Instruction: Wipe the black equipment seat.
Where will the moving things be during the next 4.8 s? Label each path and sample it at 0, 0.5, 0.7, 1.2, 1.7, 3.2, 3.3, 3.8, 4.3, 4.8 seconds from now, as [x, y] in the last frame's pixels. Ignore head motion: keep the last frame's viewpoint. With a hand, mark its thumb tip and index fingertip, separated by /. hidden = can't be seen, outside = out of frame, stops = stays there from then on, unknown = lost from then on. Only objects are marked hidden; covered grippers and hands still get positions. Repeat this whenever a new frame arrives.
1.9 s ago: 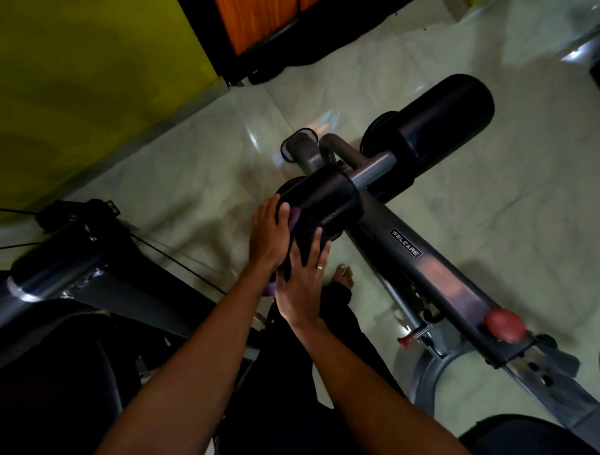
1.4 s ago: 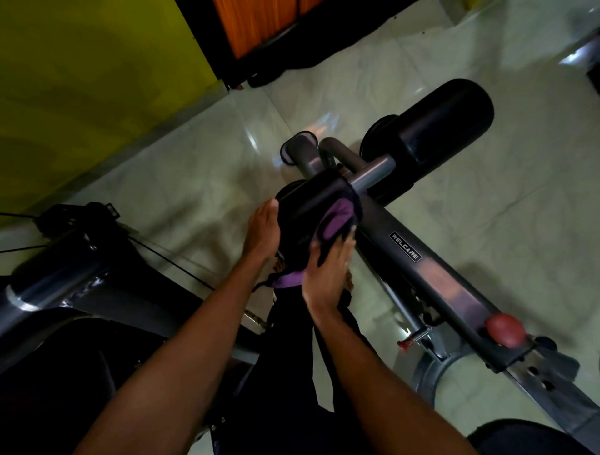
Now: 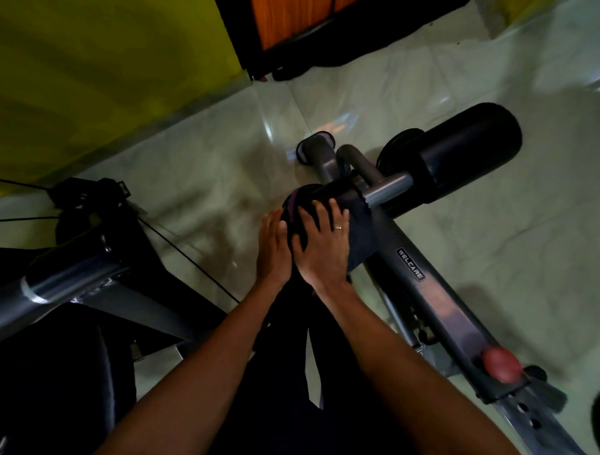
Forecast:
purple and dark grey cloth: [328, 220] [343, 207] [359, 209] [428, 182] [464, 152] [471, 156] [494, 138] [467, 161] [459, 160] [497, 145]
left hand: [281, 219]/[280, 213] [294, 211]/[288, 208] [320, 197]/[315, 193] [401, 155]/[392, 153] [444, 124]/[436, 131] [451, 133]/[433, 133] [465, 142]/[447, 134] [445, 139]/[429, 135] [431, 133]/[419, 132] [428, 139]/[418, 132]
right hand: [302, 232]/[307, 208] [341, 182]/[356, 175] [363, 179]/[380, 171] [436, 163]/[457, 161] [442, 159]/[467, 155] [442, 163]/[473, 149] [469, 147]/[495, 134] [436, 171]/[467, 155] [445, 171]/[465, 158] [484, 149]/[504, 144]

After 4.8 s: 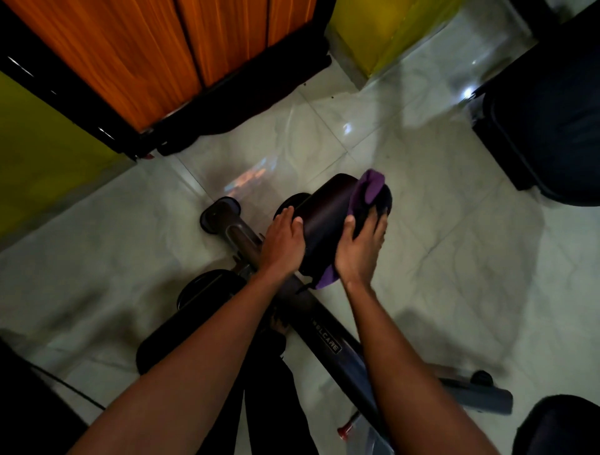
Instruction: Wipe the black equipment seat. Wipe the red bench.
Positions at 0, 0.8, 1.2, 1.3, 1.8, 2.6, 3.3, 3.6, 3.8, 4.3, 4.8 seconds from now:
purple and dark grey cloth: [359, 214] [330, 247] [358, 214] [346, 232] [361, 213] [374, 215] [365, 205] [352, 233] [343, 247] [373, 333] outside
left hand: [296, 219]/[289, 209] [293, 216]/[286, 210] [297, 225]/[293, 213] [290, 220]/[285, 212] [300, 236]/[297, 220] [302, 229]/[295, 215] [304, 234]/[291, 214] [300, 242]/[295, 216] [290, 259]/[289, 235] [310, 318]/[308, 292] outside/[567, 400]
right hand: [347, 221]/[366, 210] [310, 255]/[331, 238] [351, 219]/[367, 204] [339, 237]/[356, 225] [355, 213]/[371, 201] [363, 218]/[375, 215] [360, 202]/[377, 193] [336, 238]/[355, 232] [335, 257]/[351, 237] [370, 346]/[374, 307] outside

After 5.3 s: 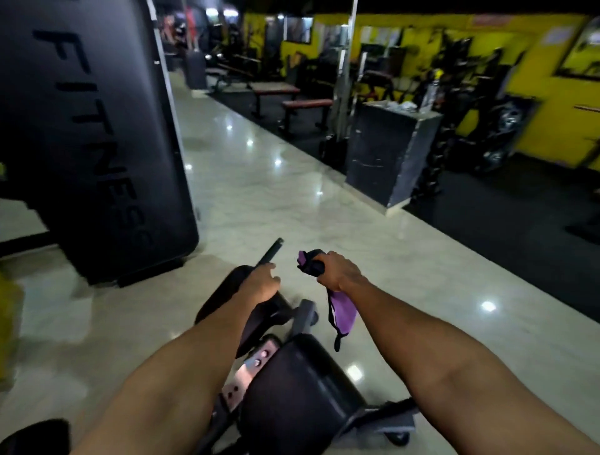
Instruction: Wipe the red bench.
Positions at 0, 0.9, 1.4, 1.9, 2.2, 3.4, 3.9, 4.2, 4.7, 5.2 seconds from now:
purple and dark grey cloth: [335, 293] [586, 366] outside outside outside outside outside outside outside outside
left hand: [275, 277]/[273, 264] [497, 291]/[496, 279] [593, 285]/[589, 278] outside outside outside outside outside [599, 142]/[596, 143] outside
right hand: [322, 280]/[312, 264] [579, 335]/[579, 318] outside outside outside outside outside outside outside outside

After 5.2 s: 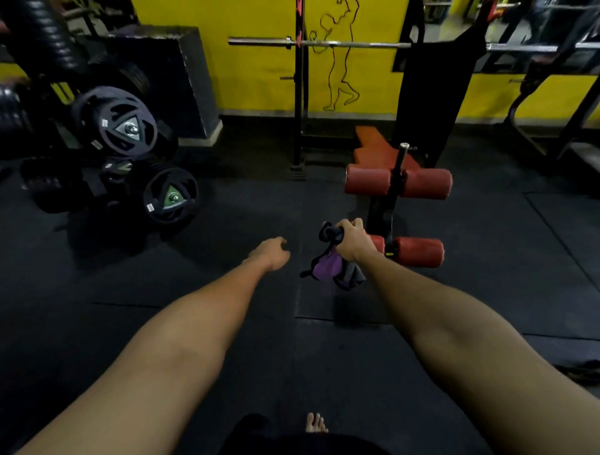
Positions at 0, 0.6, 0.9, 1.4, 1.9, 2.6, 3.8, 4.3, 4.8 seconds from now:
purple and dark grey cloth: [333, 261] [341, 217] [351, 218] [365, 224] [367, 241] [354, 242] [360, 247] [379, 246] [371, 240]
left hand: [286, 253]/[284, 241] [310, 206]/[311, 204] [332, 204]/[334, 203] [349, 220]/[350, 222] [357, 234]/[358, 235] [360, 236]/[360, 240] [363, 231]/[356, 246] [360, 230]/[358, 238] [362, 229]/[356, 238]
right hand: [341, 247]/[339, 233] [346, 211]/[354, 202] [358, 214]/[367, 206] [372, 227]/[380, 232] [357, 233]/[368, 245] [348, 236]/[358, 243] [357, 242]/[363, 256] [382, 242]/[387, 251] [371, 234]/[382, 243]

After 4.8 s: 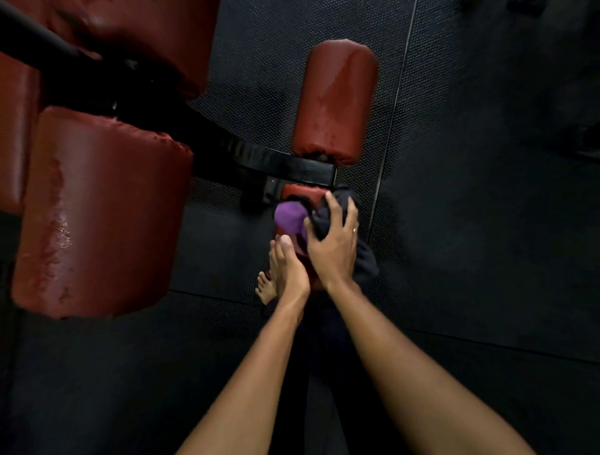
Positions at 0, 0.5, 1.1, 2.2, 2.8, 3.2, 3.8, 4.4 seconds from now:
purple and dark grey cloth: [321, 223] [317, 253] [317, 253] [314, 210] [309, 214] [316, 246] [308, 196] [345, 161]
left hand: [278, 234]/[277, 238] [276, 240]/[273, 241] [263, 236]/[271, 244] [270, 233]/[274, 238] [278, 253]/[274, 248] [264, 237]/[278, 245] [268, 239]/[272, 243] [288, 179]/[289, 183]
right hand: [305, 219]/[327, 194] [304, 268]/[328, 238] [304, 277]/[324, 243] [300, 224]/[330, 194] [295, 235]/[313, 198] [294, 282]/[306, 239] [289, 217]/[309, 180] [324, 178]/[359, 154]

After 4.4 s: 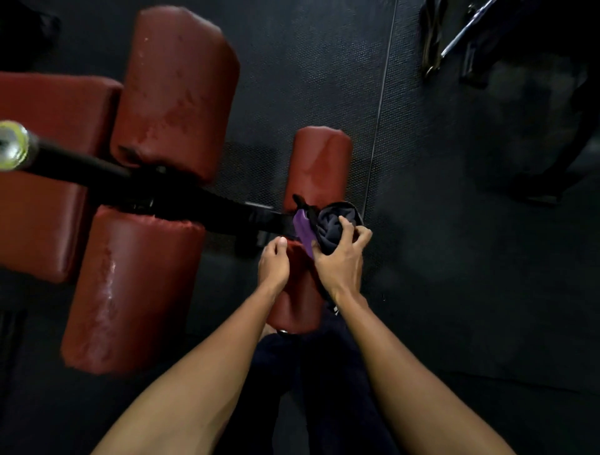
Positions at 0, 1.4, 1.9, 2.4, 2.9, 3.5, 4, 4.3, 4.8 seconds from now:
purple and dark grey cloth: [326, 227] [319, 174] [322, 146] [320, 134] [331, 154] [328, 161] [329, 140] [331, 158] [332, 151]
left hand: [281, 239]/[281, 240] [299, 185]/[307, 187] [287, 173]/[293, 185] [302, 185]/[309, 188] [293, 175]/[290, 181] [290, 166]/[291, 186] [284, 170]/[292, 185] [289, 166]/[290, 184] [280, 164]/[288, 180]
right hand: [310, 241]/[337, 220] [315, 199]/[330, 172] [323, 175]/[345, 149] [321, 149]/[340, 126] [312, 202]/[327, 180] [341, 178]/[351, 190] [331, 143]/[353, 143] [314, 191]/[341, 176] [339, 160]/[353, 159]

